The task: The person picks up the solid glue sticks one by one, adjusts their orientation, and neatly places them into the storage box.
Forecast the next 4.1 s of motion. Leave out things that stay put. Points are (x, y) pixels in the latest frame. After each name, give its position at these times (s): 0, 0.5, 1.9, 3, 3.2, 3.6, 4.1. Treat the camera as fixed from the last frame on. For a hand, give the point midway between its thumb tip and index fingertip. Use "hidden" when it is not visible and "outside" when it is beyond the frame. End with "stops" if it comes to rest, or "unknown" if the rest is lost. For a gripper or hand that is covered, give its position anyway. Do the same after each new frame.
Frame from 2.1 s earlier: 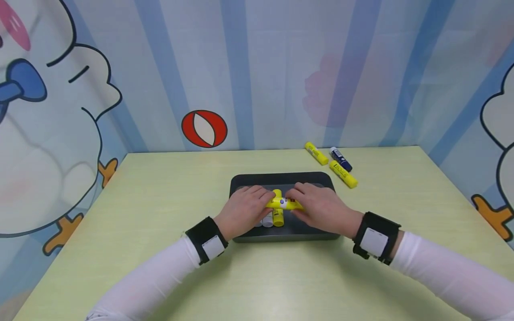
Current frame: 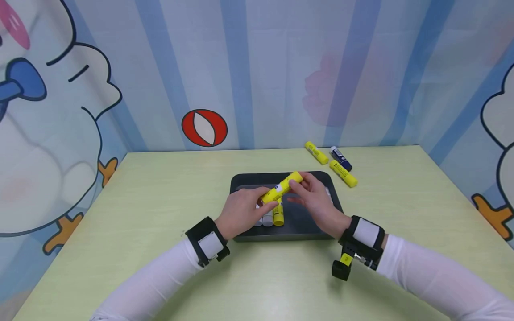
yellow glue stick: (282, 187) (295, 181) (315, 200) (317, 207) stops
left hand: (273, 197) (263, 191) (234, 192) stops
right hand: (288, 177) (298, 167) (304, 184) (304, 190) (305, 190) (304, 187) (317, 164)

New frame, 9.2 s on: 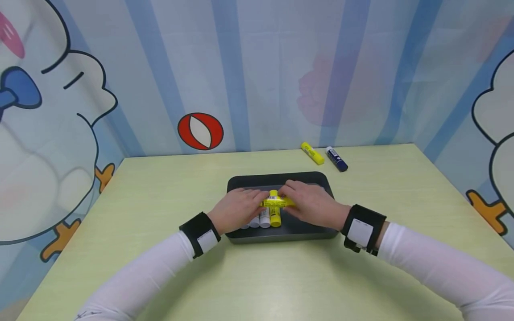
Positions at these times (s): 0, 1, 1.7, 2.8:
yellow glue stick: (279, 202) (275, 184) (274, 187) (301, 176)
left hand: (265, 202) (267, 192) (267, 194) (229, 189)
right hand: (280, 201) (282, 171) (281, 173) (296, 160)

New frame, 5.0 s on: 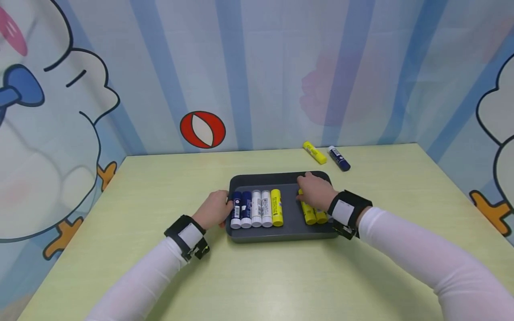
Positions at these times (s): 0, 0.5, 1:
right hand: (295, 191) (296, 180) (316, 152)

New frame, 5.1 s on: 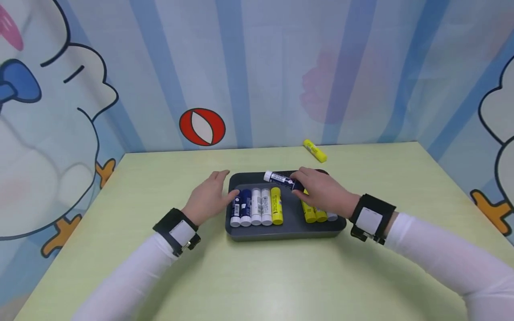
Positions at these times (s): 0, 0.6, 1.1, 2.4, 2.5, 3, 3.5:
dark blue glue stick with white end: (283, 181) (277, 198) (276, 201) (272, 187) (272, 187) (273, 188) (289, 175)
left hand: (235, 181) (266, 193) (265, 200) (267, 195) (266, 195) (266, 196) (252, 189)
right hand: (289, 185) (282, 198) (282, 200) (280, 174) (280, 174) (281, 175) (290, 162)

